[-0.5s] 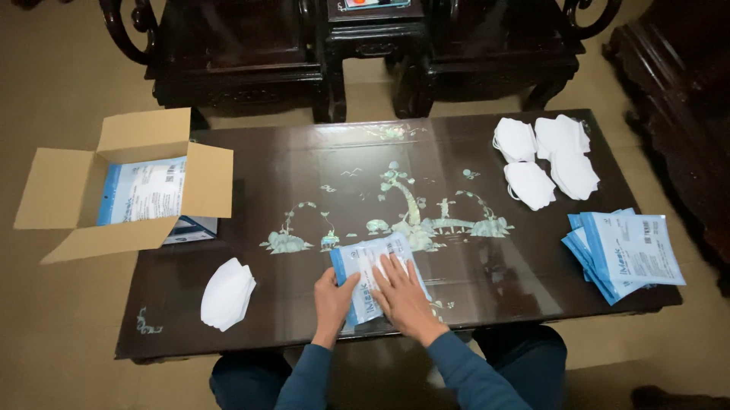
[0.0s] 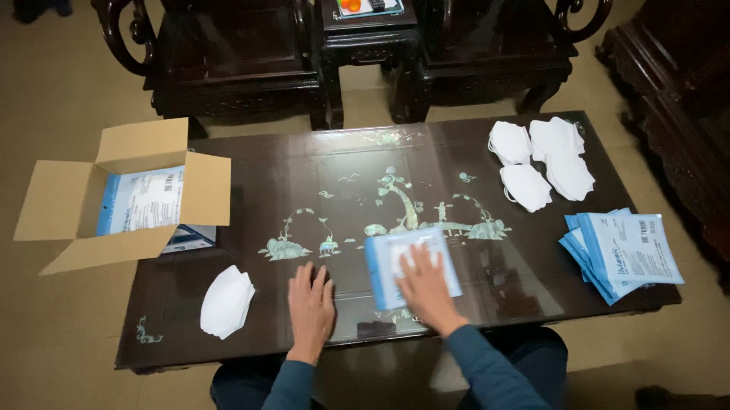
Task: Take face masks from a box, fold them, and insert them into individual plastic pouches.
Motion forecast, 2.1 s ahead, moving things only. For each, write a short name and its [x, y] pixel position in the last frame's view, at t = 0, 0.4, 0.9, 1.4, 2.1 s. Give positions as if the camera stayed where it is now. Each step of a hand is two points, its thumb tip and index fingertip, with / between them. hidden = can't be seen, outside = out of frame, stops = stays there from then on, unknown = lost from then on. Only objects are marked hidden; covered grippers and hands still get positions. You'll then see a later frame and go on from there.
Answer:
blue and white plastic mask pouch: [413, 268] [490, 257] stops
left hand: [329, 285]/[324, 270] [332, 290]/[324, 273] [333, 286]/[324, 273] [242, 288]/[233, 281] [225, 303]/[223, 299]
right hand: [398, 279]/[400, 255] [473, 266]/[481, 244] [381, 275]/[391, 251] stops

